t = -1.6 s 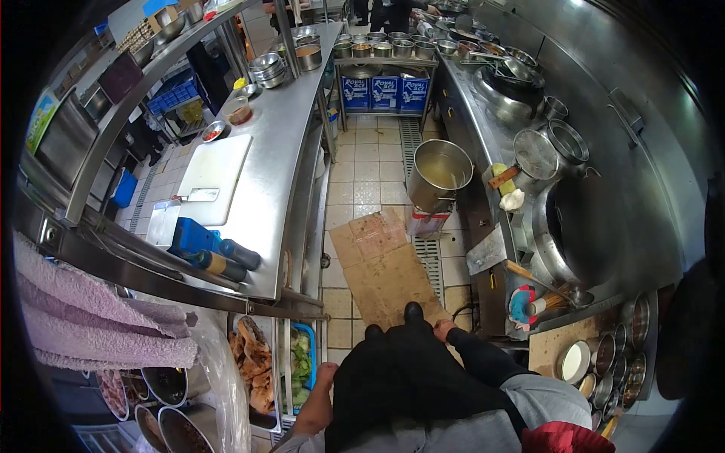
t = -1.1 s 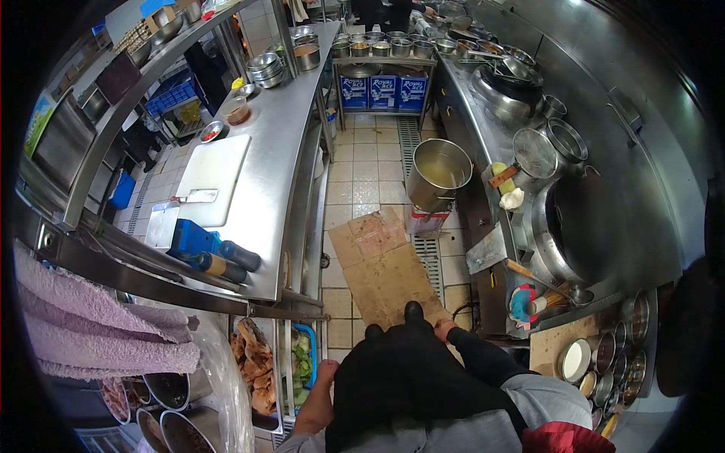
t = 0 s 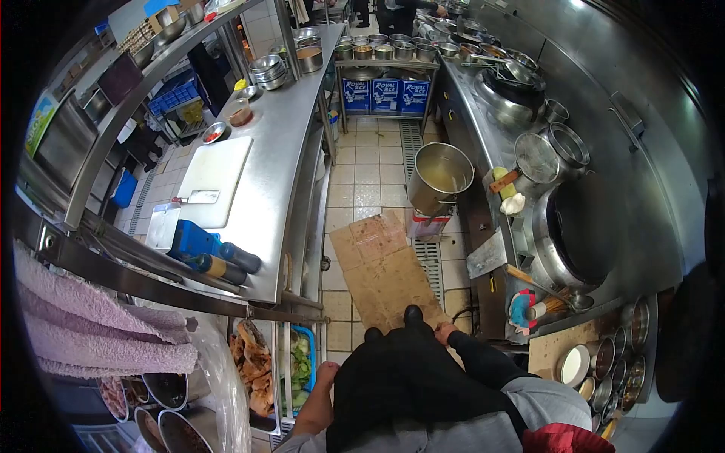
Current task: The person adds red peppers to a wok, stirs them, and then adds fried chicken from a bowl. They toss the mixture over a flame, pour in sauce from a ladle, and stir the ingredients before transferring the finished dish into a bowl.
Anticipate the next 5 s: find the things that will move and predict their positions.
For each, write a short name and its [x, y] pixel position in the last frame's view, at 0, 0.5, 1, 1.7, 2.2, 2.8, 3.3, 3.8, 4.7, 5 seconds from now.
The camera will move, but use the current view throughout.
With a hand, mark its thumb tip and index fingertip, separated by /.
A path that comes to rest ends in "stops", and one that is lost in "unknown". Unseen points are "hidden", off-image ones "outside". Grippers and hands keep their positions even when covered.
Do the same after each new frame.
left hand: [338, 366]/[341, 370] [339, 365]/[341, 367] [346, 357]/[347, 358] [353, 271]/[351, 276] [333, 261]/[332, 259] [354, 259]/[349, 264] stops
right hand: [434, 333]/[436, 332] [438, 329]/[439, 328] [480, 322]/[476, 324] [476, 309]/[472, 310] [440, 318]/[447, 318] stops

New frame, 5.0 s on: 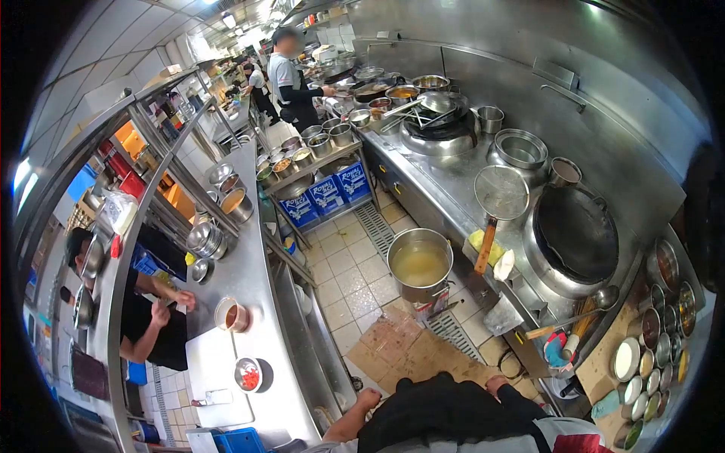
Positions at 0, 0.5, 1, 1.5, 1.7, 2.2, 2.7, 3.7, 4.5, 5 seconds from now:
long steel ladle with wooden handle: [574, 317] [574, 317] [574, 317] [574, 317] [574, 317] [584, 316] [592, 321] [690, 315] [664, 300] [592, 270]
left hand: [381, 394]/[379, 401] [380, 397]/[379, 405] [380, 397]/[378, 405] [380, 397]/[379, 404] [379, 396]/[377, 403] [379, 397]/[378, 403] [378, 396]/[379, 399] [436, 385]/[433, 385] [438, 387]/[431, 386] [417, 418]/[412, 423]
right hand: [489, 391]/[489, 389] [486, 395]/[486, 393] [485, 393]/[486, 392] [505, 374]/[502, 373] [539, 353]/[537, 346] [574, 311]/[568, 315] [562, 344]/[567, 347] [677, 324]/[675, 325] [645, 324]/[652, 317] [589, 301]/[591, 287]

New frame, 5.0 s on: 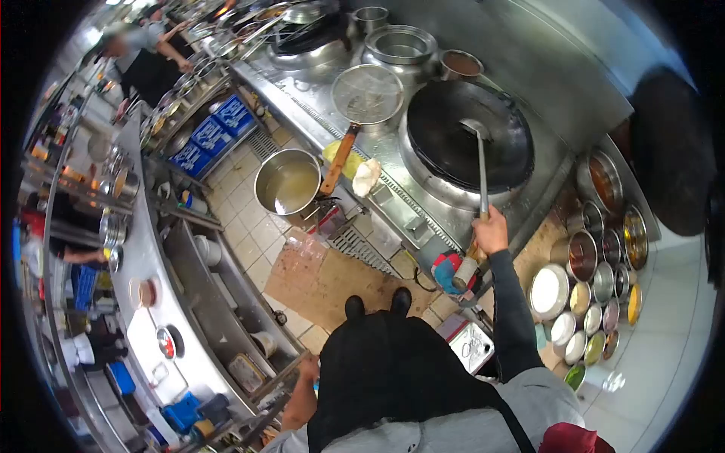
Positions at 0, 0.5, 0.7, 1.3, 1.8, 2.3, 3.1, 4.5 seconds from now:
small metal spoon: hidden hidden hidden [608, 353] [611, 342] [611, 348] [617, 291] hidden
left hand: [316, 354]/[315, 358] [313, 318]/[311, 321] [322, 296]/[319, 298] [397, 312]/[397, 311] [405, 308]/[400, 308] [387, 304]/[379, 304] [381, 312]/[376, 319] [398, 300]/[394, 297]
right hand: [478, 222]/[482, 203] [492, 272]/[505, 264] [546, 341]/[550, 338] [600, 351]/[599, 354] [607, 348]/[604, 344] [608, 349]/[604, 347] [612, 318]/[612, 312] [604, 354]/[610, 354]

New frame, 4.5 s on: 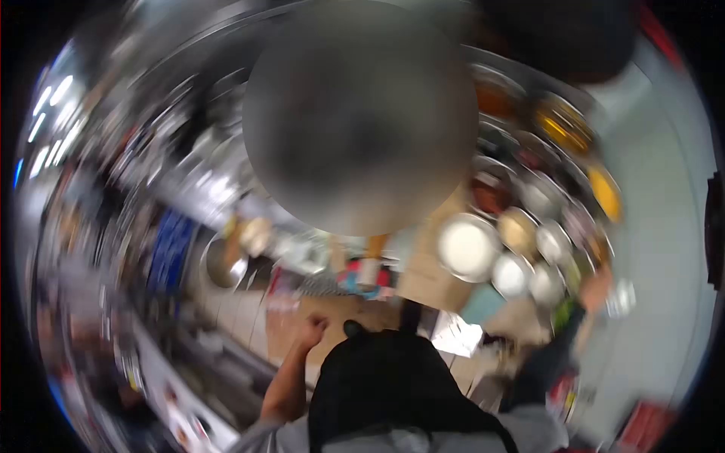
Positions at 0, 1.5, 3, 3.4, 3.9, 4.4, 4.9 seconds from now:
long steel ladle with wooden handle: hidden [330, 189] [359, 187] [353, 186] [356, 201] [359, 165] [339, 181]
small steel bowl for red peppers: [201, 427] [153, 372] [299, 137] [292, 132] [252, 136] [202, 190] [220, 154]
left hand: [327, 323]/[325, 321] [183, 388]/[184, 388] [300, 159]/[296, 154] [293, 152]/[289, 146] [256, 154]/[252, 161] [213, 209]/[212, 212] [230, 168]/[229, 173]
right hand: [595, 273]/[603, 268] [332, 223]/[356, 211] [371, 240]/[376, 217] [369, 241]/[372, 216] [375, 259]/[376, 228] [352, 203]/[361, 184] [337, 238]/[345, 209]

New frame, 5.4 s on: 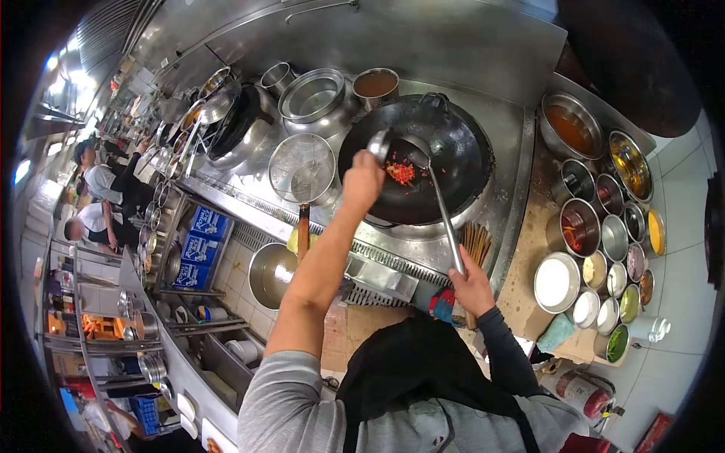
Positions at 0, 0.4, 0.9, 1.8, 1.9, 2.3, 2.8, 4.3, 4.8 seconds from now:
long steel ladle with wooden handle: [443, 212] [431, 186] [482, 239] [416, 216] [437, 193] [429, 218] [444, 201] [447, 175] [432, 231]
small steel bowl for red peppers: [379, 146] [299, 211] [268, 449] outside outside outside [232, 433] [232, 433] hidden
left hand: [378, 169]/[372, 162] [291, 236]/[291, 243] [279, 452]/[284, 452] outside outside outside [246, 436]/[250, 433] [357, 303]/[352, 295] [368, 293]/[369, 286]
right hand: [454, 272]/[465, 244] [455, 233]/[455, 206] [516, 297]/[513, 268] [434, 247]/[438, 229] [449, 226]/[453, 208] [449, 258]/[453, 232] [452, 248]/[458, 226] [453, 220]/[461, 201] [455, 293]/[462, 269]

